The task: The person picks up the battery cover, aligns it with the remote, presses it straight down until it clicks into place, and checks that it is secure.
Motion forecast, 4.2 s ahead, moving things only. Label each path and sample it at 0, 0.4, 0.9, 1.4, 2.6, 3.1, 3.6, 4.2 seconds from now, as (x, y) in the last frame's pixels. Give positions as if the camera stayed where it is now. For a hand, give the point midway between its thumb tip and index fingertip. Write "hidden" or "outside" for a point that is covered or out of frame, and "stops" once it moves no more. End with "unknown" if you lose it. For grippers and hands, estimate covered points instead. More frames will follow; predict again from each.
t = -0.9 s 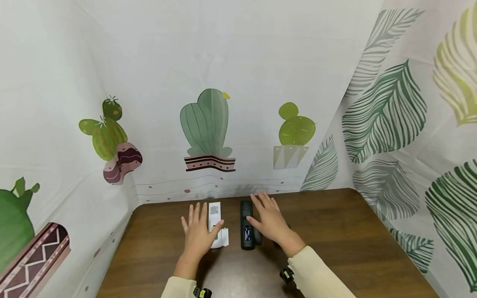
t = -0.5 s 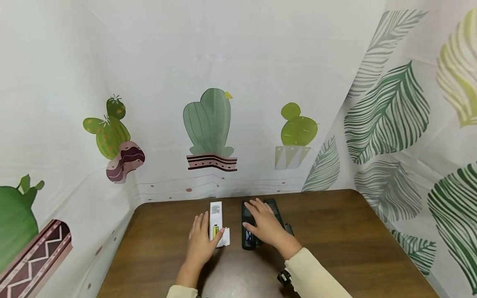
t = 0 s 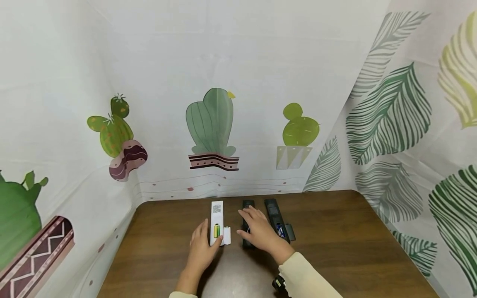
right hand: (240, 222) (238, 225) (235, 231) (231, 234) (226, 235) stops

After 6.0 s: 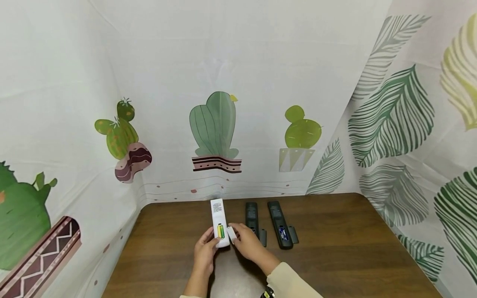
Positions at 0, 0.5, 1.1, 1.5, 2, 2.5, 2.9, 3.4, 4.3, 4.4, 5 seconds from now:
white remote control: (220, 223) (225, 221) (230, 222) (232, 224) (233, 224) (237, 224) (240, 224) (240, 223) stops
white battery cover: (232, 234) (238, 231) (241, 233) (244, 233) (245, 234) (248, 234) (251, 230) (252, 226) (245, 231) stops
left hand: (217, 233) (222, 231) (227, 234) (230, 235) (231, 234) (235, 235) (237, 235) (239, 234) stops
right hand: (232, 232) (238, 229) (242, 231) (244, 231) (246, 232) (248, 232) (251, 228) (252, 223) (246, 227) stops

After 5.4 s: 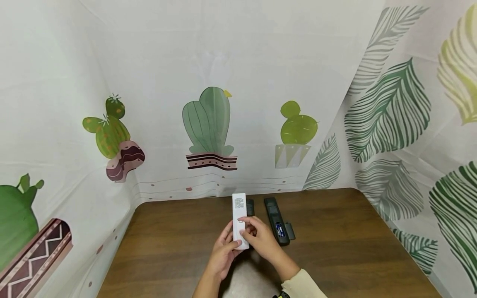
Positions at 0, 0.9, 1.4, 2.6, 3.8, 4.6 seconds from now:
right hand: (241, 227) (242, 228) (243, 226) (249, 217) (246, 220) (246, 220)

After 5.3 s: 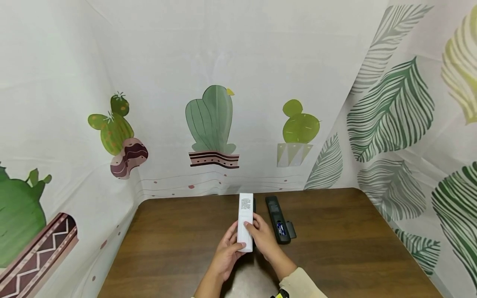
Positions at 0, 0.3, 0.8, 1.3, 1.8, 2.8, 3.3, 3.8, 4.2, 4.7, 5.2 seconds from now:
white remote control: (245, 223) (246, 223) (246, 223) (247, 223) (247, 224) (245, 223) (242, 223) (238, 221) (236, 220) (232, 219) (228, 221)
white battery cover: (245, 233) (246, 233) (246, 233) (246, 234) (246, 234) (245, 234) (242, 233) (239, 232) (236, 230) (233, 229) (229, 230)
left hand: (243, 234) (243, 234) (244, 234) (244, 235) (244, 235) (244, 235) (241, 234) (236, 232) (234, 230) (231, 229) (226, 231)
right hand: (248, 219) (248, 219) (248, 219) (249, 220) (249, 220) (248, 219) (248, 219) (246, 220) (244, 223) (241, 228) (236, 233)

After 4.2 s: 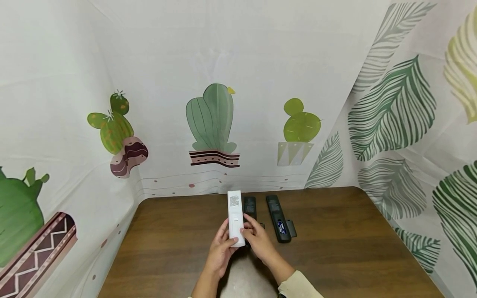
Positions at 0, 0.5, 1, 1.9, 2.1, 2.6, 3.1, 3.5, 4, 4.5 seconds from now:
white remote control: (236, 219) (232, 218) (229, 220) (225, 222) stops
white battery cover: (237, 228) (233, 228) (230, 229) (225, 231) stops
left hand: (234, 229) (232, 228) (227, 230) (223, 231) stops
right hand: (244, 222) (241, 227) (237, 232) (232, 237) stops

